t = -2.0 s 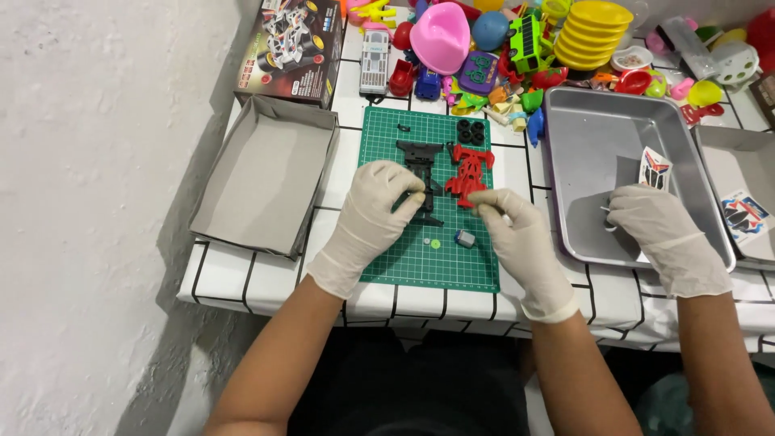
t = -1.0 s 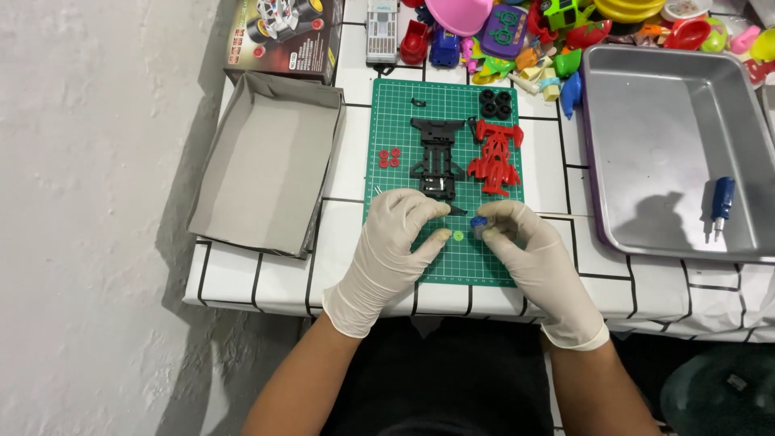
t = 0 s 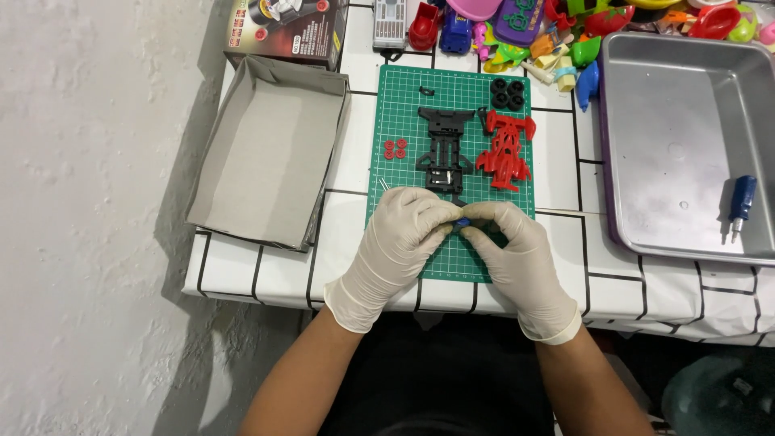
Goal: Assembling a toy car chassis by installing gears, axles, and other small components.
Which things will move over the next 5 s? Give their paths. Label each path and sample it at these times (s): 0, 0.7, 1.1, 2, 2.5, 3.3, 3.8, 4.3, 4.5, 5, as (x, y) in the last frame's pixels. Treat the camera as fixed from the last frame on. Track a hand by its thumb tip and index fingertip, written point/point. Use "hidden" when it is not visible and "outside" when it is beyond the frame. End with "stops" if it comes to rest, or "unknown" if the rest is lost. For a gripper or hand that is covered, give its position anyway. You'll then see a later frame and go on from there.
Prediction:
small silver motor with blue end cap: (463, 223) (461, 222) (456, 222) (456, 220) (454, 224) (458, 129) (458, 135) stops
left hand: (455, 220)/(460, 213) (465, 228)/(458, 213) (465, 228)/(457, 213) (468, 205)/(465, 186) (464, 234)/(460, 214) (464, 141)/(462, 122) (461, 140)/(457, 115) (461, 142)/(452, 115) (463, 148)/(454, 114) (463, 159)/(459, 113)
right hand: (461, 231)/(462, 211) (472, 217)/(466, 205) (453, 215)/(456, 217) (457, 221)/(459, 227) (457, 218)/(459, 219) (467, 135)/(471, 141) (465, 134)/(465, 145) (466, 142)/(463, 146) (466, 140)/(464, 144) (463, 146)/(455, 140)

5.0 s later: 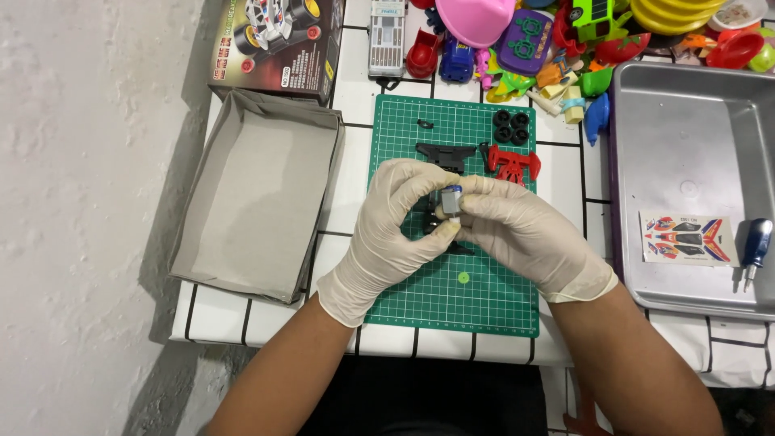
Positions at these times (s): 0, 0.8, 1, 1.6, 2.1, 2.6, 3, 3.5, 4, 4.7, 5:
small silver motor with blue end cap: (451, 201) (455, 194) (445, 208) (438, 218) (437, 217) (435, 215) (430, 217) (431, 216) (433, 218) (434, 219) (440, 217)
left hand: (460, 220)/(456, 176) (419, 189)/(429, 175) (419, 192)/(428, 182) (424, 189)/(434, 172) (430, 191)/(434, 167) (436, 197)/(436, 174) (429, 193)/(433, 175) (431, 191)/(434, 178) (430, 198)/(438, 182) stops
right hand: (460, 201)/(451, 195) (457, 212)/(456, 188) (444, 221)/(445, 198) (443, 226)/(441, 211) (444, 224)/(440, 213) (443, 223)/(444, 215) (442, 223)/(440, 217) (442, 224)/(440, 218) (442, 224)/(442, 218) (444, 225)/(448, 218) (464, 203)/(461, 199)

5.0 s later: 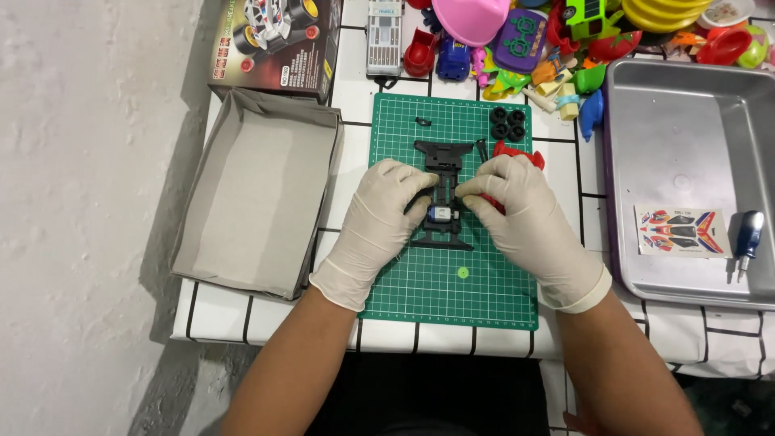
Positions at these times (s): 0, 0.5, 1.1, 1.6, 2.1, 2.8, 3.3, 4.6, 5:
thin metal axle: hidden hidden (386, 254) (386, 254) (383, 252) (379, 249) (382, 265) (490, 160) (578, 103)
left hand: (430, 198)/(438, 181) (428, 196)/(437, 181) (376, 170)/(388, 164) (359, 202)/(353, 154) (351, 198)/(353, 156) (343, 199)/(355, 165) (336, 209)/(354, 173) (477, 157)/(478, 152) (532, 100)/(534, 86)
right hand: (464, 199)/(462, 196) (456, 215)/(458, 210) (497, 166)/(493, 168) (401, 273)/(395, 260) (391, 275)/(390, 257) (391, 266)/(401, 267) (414, 256)/(421, 255) (492, 165)/(499, 170) (565, 121)/(567, 127)

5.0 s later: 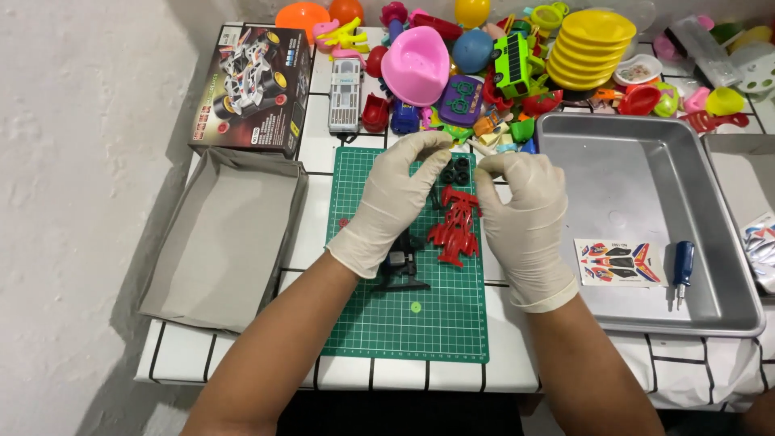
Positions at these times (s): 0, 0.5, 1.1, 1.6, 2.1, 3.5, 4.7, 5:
thin metal axle: (473, 153) (489, 146) (432, 184) (401, 199) (398, 201) (401, 209) (412, 206) (410, 206)
black toy wheel: (447, 177) (450, 176) (402, 171) (375, 194) (379, 202) (387, 207) (399, 206) (399, 204)
left hand: (448, 151)/(451, 139) (443, 179)/(455, 168) (406, 180)/(415, 152) (385, 197)/(384, 173) (381, 204)/(390, 172) (390, 212)/(399, 176) (404, 213)/(415, 182) (404, 211)/(414, 181)
right hand: (480, 167)/(481, 172) (501, 165)/(504, 167) (446, 187)/(448, 187) (430, 204)/(424, 200) (432, 213)/(421, 209) (427, 211)/(424, 217) (435, 220)/(430, 224) (429, 217)/(423, 217)

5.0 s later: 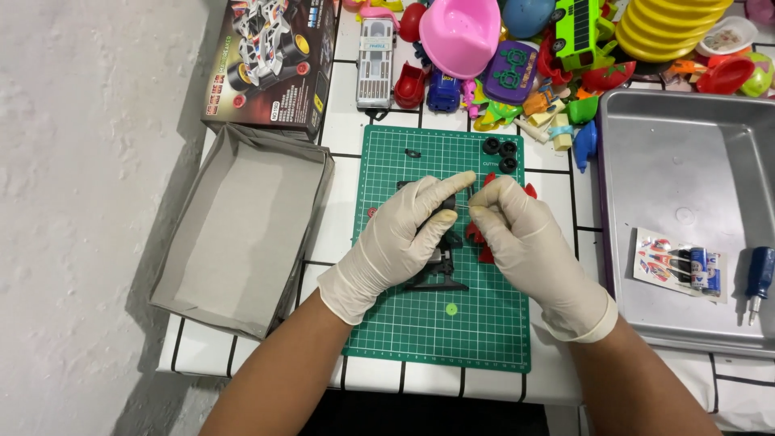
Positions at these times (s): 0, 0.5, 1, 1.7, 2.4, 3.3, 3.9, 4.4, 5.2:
black toy wheel: (447, 202) (428, 188) (428, 199) (427, 188) (492, 158) stops
left hand: (452, 211)/(466, 176) (438, 194)/(441, 166) (433, 195)/(447, 191) (442, 201)/(442, 172) (432, 186)/(430, 180) (395, 166)/(403, 167) (353, 172)/(370, 174) (350, 176)/(365, 179) (357, 179)/(373, 180)
right hand: (477, 215)/(470, 215) (467, 204)/(469, 187) (467, 213)/(472, 208) (471, 203)/(477, 195) (502, 148)/(501, 142) (508, 152)/(506, 133) (387, 291)/(398, 291) (383, 289)/(393, 292) (376, 295)/(384, 294)

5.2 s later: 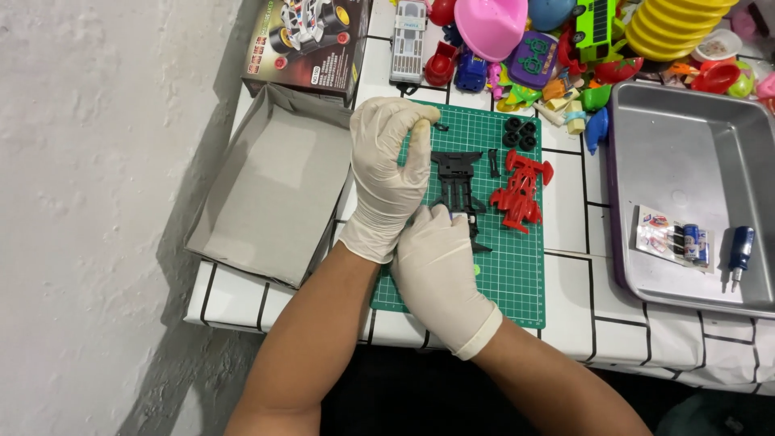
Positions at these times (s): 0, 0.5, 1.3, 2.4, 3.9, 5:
thin metal axle: hidden hidden (591, 102) (631, 91) (502, 139) (511, 151)
black toy wheel: (512, 125) (512, 125) (512, 125) (506, 94) (475, 127) (493, 148)
left hand: (423, 119)/(436, 122) (466, 140)/(474, 134) (499, 119)/(502, 114) (502, 105)/(513, 86) (481, 131)/(493, 103) (504, 154)/(510, 128)
right hand: (405, 253)/(413, 251) (478, 194)/(480, 198) (589, 113)/(586, 115) (637, 110)/(632, 117) (511, 154)/(518, 164) (517, 157)/(510, 156)

